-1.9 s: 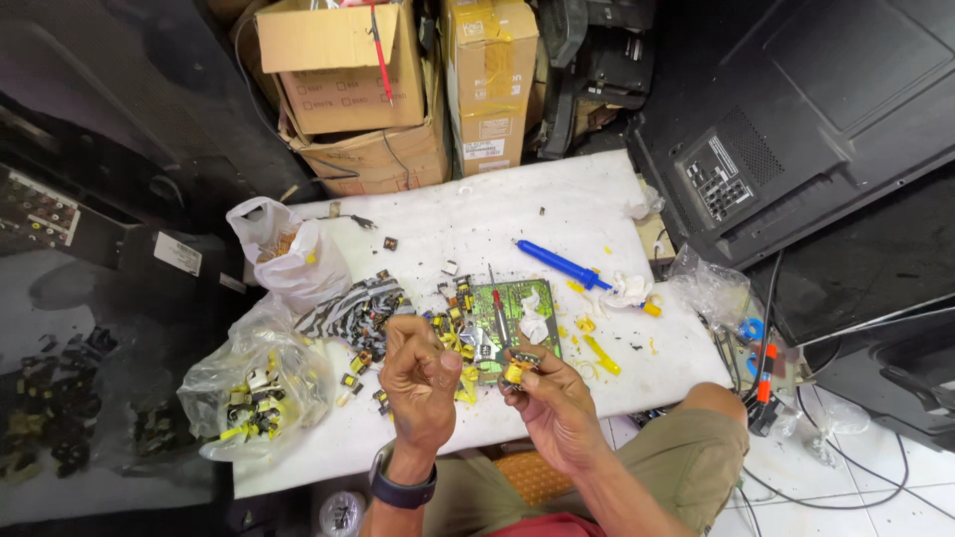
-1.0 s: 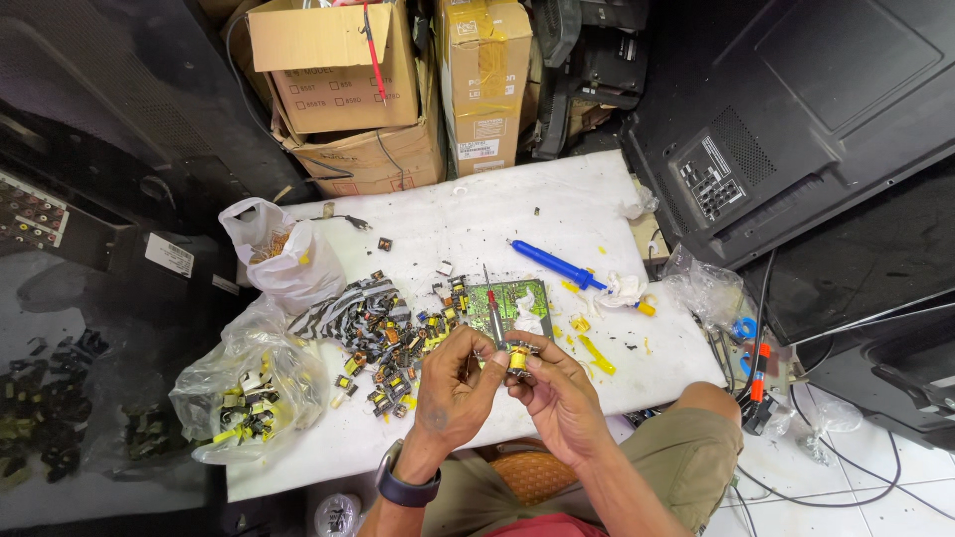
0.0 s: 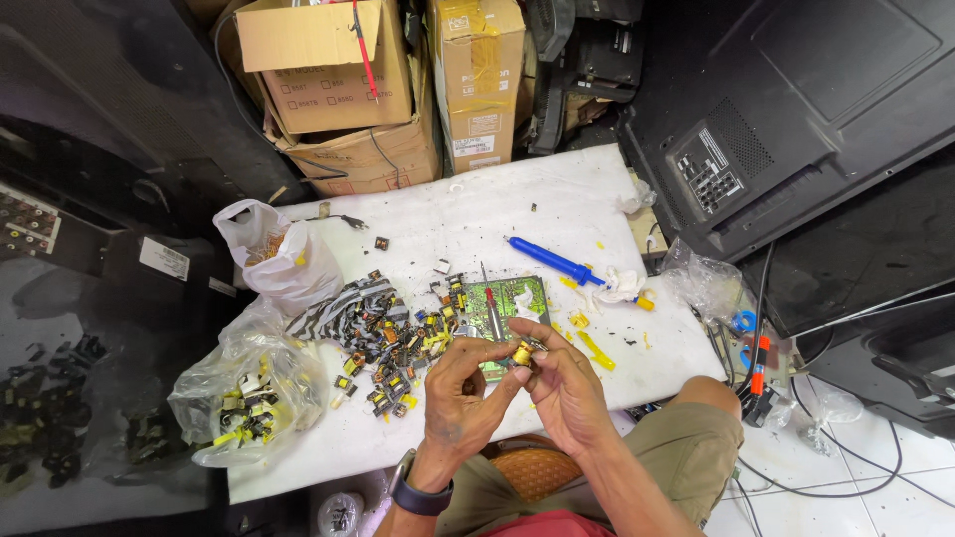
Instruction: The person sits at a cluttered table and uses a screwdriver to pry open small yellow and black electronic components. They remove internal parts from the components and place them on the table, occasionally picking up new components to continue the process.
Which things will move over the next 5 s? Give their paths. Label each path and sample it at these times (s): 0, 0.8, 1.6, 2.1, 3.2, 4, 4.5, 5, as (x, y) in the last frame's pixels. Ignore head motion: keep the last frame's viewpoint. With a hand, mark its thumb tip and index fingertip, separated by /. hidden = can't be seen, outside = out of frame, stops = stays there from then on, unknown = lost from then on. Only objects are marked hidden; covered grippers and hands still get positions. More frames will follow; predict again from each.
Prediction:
small yellow and black transformer: (524, 355) (519, 365) (513, 366) (506, 375) (489, 348) (460, 353) (469, 362) (470, 351)
small rusty metal blade: hidden hidden hidden hidden hidden (532, 313) (544, 329) (525, 324)
left hand: (522, 369)/(515, 347) (505, 368)/(512, 363) (496, 369)/(502, 372) (492, 373)/(472, 391) (480, 357)/(464, 361) (464, 363)/(445, 363) (458, 368)/(450, 372) (473, 349)/(467, 358)
right hand: (534, 356)/(514, 327) (527, 360)/(515, 337) (522, 361)/(514, 334) (514, 369)/(506, 347) (508, 360)/(505, 332) (588, 335)/(590, 324) (538, 332)/(549, 324) (530, 341)/(529, 328)

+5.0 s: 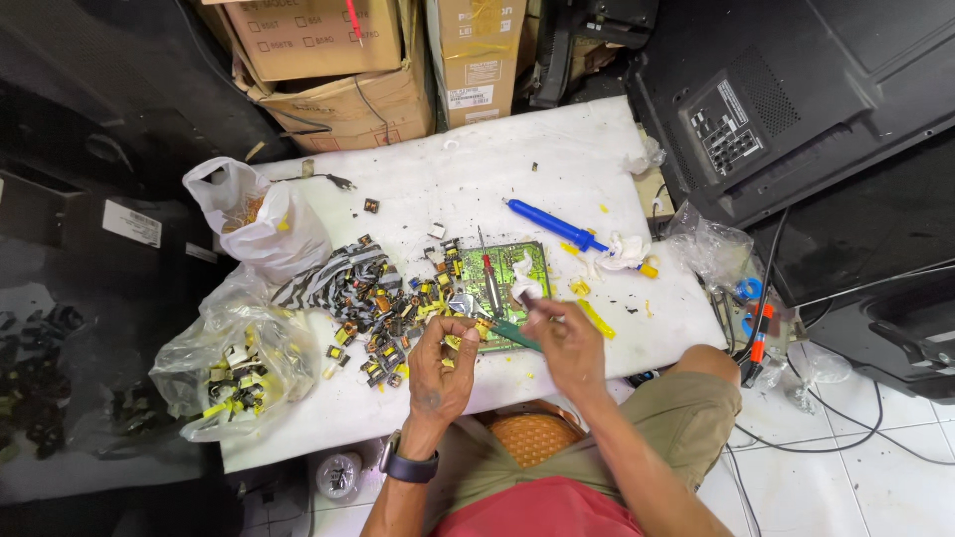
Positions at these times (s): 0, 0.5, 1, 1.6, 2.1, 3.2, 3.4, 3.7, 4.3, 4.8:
small yellow and black transformer: (469, 331) (490, 321) (489, 323) (490, 337) (489, 339) (496, 336) (497, 343) (496, 340) (502, 334) (497, 326)
small rusty metal blade: (528, 303) (507, 321) (501, 324) (502, 331) (499, 329) (501, 328) (499, 336) (504, 339) (513, 336) (505, 323)
left hand: (472, 330)/(466, 338) (479, 328)/(479, 327) (479, 329)/(480, 322) (488, 349)/(490, 346) (475, 345)/(477, 342) (481, 344)/(483, 339) (482, 344)/(484, 338) (491, 350)/(489, 343) (486, 345)/(492, 340) (463, 326)/(469, 323)
right hand: (532, 318)/(531, 303) (503, 327)/(503, 315) (504, 329)/(502, 317) (509, 344)/(502, 324) (511, 336)/(505, 323) (515, 343)/(511, 324) (515, 353)/(507, 332) (513, 366)/(507, 343) (512, 363)/(506, 341) (518, 341)/(517, 322)

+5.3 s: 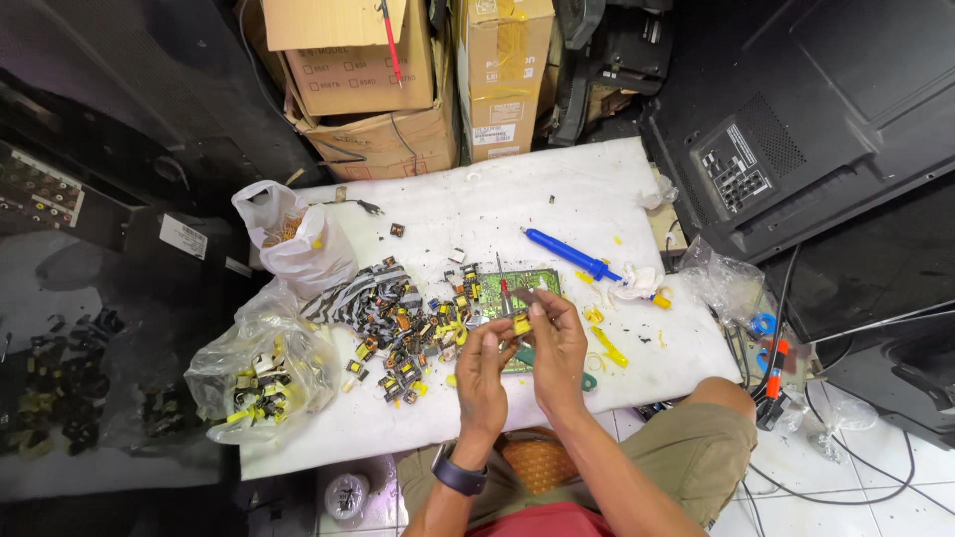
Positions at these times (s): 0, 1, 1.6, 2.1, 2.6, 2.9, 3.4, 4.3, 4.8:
small yellow and black transformer: (519, 324) (493, 341) (488, 335) (477, 330) (488, 328) (494, 327) (503, 325) (536, 344) (521, 349)
small rusty metal blade: (524, 297) hidden hidden hidden hidden hidden hidden (534, 308) (529, 337)
left hand: (489, 337)/(509, 326) (463, 329)/(474, 314) (480, 330)/(489, 328) (428, 322)/(437, 323) (353, 260)/(377, 280) (242, 167)/(276, 184) (286, 209)/(293, 202) (530, 354)/(525, 327) (509, 350)/(508, 323)
right hand: (536, 310)/(537, 295) (501, 336)/(496, 338) (492, 335)/(483, 309) (476, 325)/(469, 320) (471, 333)/(471, 314) (488, 333)/(484, 323) (522, 279)/(517, 301) (557, 317)/(560, 302) (538, 355)/(540, 335)

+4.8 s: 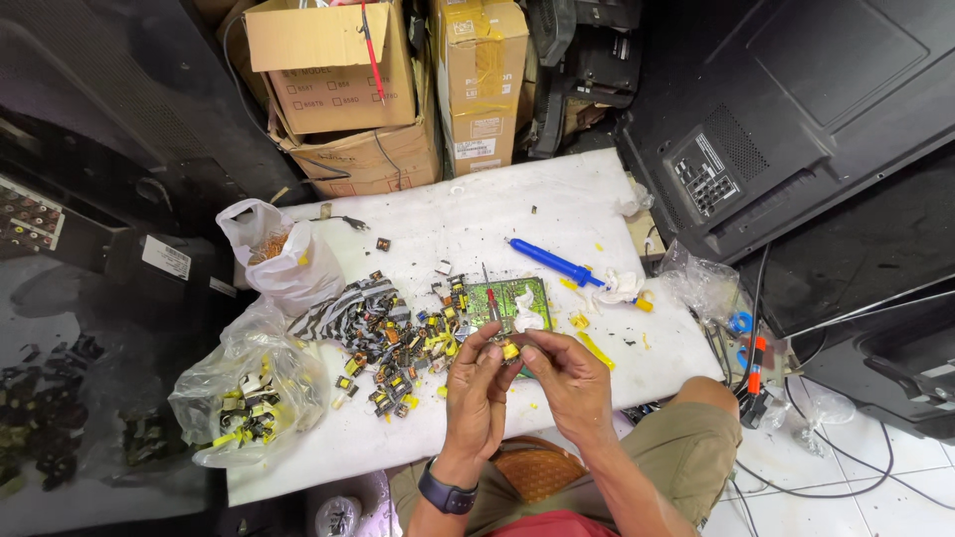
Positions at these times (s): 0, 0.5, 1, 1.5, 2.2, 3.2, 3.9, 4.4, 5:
small yellow and black transformer: (509, 351) (510, 349) (510, 350) (447, 367) (456, 354) (453, 333) (456, 339) (458, 351) (462, 353)
screwdriver with clear and red handle: (491, 301) (491, 301) (491, 301) (491, 301) (490, 303) (501, 351) (503, 357) (501, 379) (494, 371)
left hand: (497, 352)/(495, 326) (499, 350)/(493, 325) (499, 352)/(496, 331) (457, 381)/(447, 360) (444, 358)/(458, 332) (444, 333)/(451, 306) (449, 334)/(463, 310) (453, 371)/(459, 334) (477, 354)/(458, 332)
right hand: (526, 355)/(526, 336) (529, 355)/(526, 342) (525, 360)/(523, 349) (508, 376)/(505, 365) (478, 312)/(491, 306) (504, 360)/(490, 342) (504, 362)/(492, 349) (497, 377)/(497, 390) (492, 374)/(488, 391)

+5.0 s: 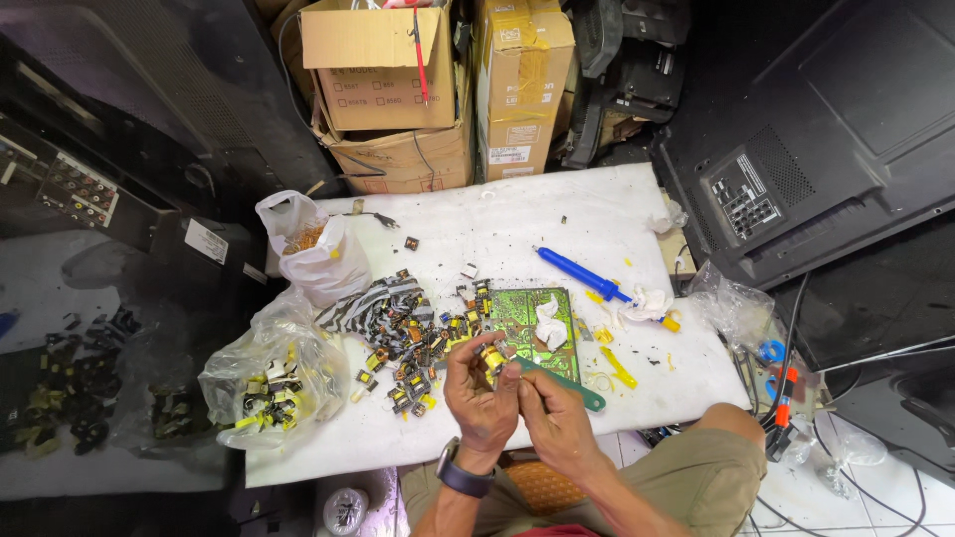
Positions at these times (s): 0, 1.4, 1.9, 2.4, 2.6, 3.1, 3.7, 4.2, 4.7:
small yellow and black transformer: (494, 359) (524, 389) (529, 401) (516, 396) (519, 391) (525, 393) (496, 382) (498, 383) (491, 377)
screwdriver with clear and red handle: (521, 380) (539, 390) (541, 394) (536, 387) (535, 384) (573, 386) (540, 392) (530, 395) (519, 397)
left hand: (510, 362)/(491, 339) (507, 386)/(547, 371) (524, 404)/(538, 382) (505, 393)/(529, 377) (510, 390)/(531, 372) (516, 396)/(539, 378) (515, 382)/(502, 346) (517, 387)/(503, 371) (498, 382)/(500, 368)
right hand: (521, 383)/(515, 399) (543, 396)/(540, 424) (549, 399)/(560, 417) (547, 393)/(545, 405) (542, 389)/(544, 399) (568, 384)/(533, 373) (536, 399)/(537, 387) (535, 402)/(525, 392) (522, 403)/(520, 423)

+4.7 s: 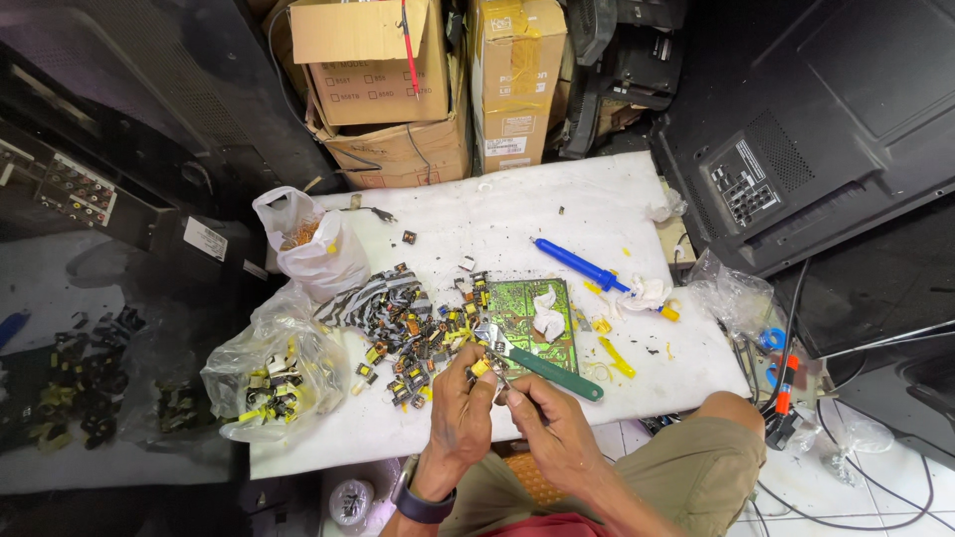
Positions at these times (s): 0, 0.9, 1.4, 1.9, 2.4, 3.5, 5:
small yellow and black transformer: (480, 368) (508, 367) (511, 358) (486, 355) (500, 367) (443, 331) (537, 316)
screwdriver with clear and red handle: (507, 388) (539, 409) (550, 458) (578, 424) hidden (548, 321) hidden
left hand: (487, 374)/(490, 360) (514, 384)/(506, 385) (505, 372)/(505, 357) (497, 358)/(483, 378) (484, 378)/(487, 374) (429, 332)/(464, 328) (522, 383)/(536, 371)
right hand: (511, 393)/(510, 414) (525, 371)/(540, 410) (525, 381)/(534, 423) (560, 356)/(557, 389) (568, 391)/(560, 408) (548, 334)/(551, 308) (543, 337)/(535, 316)

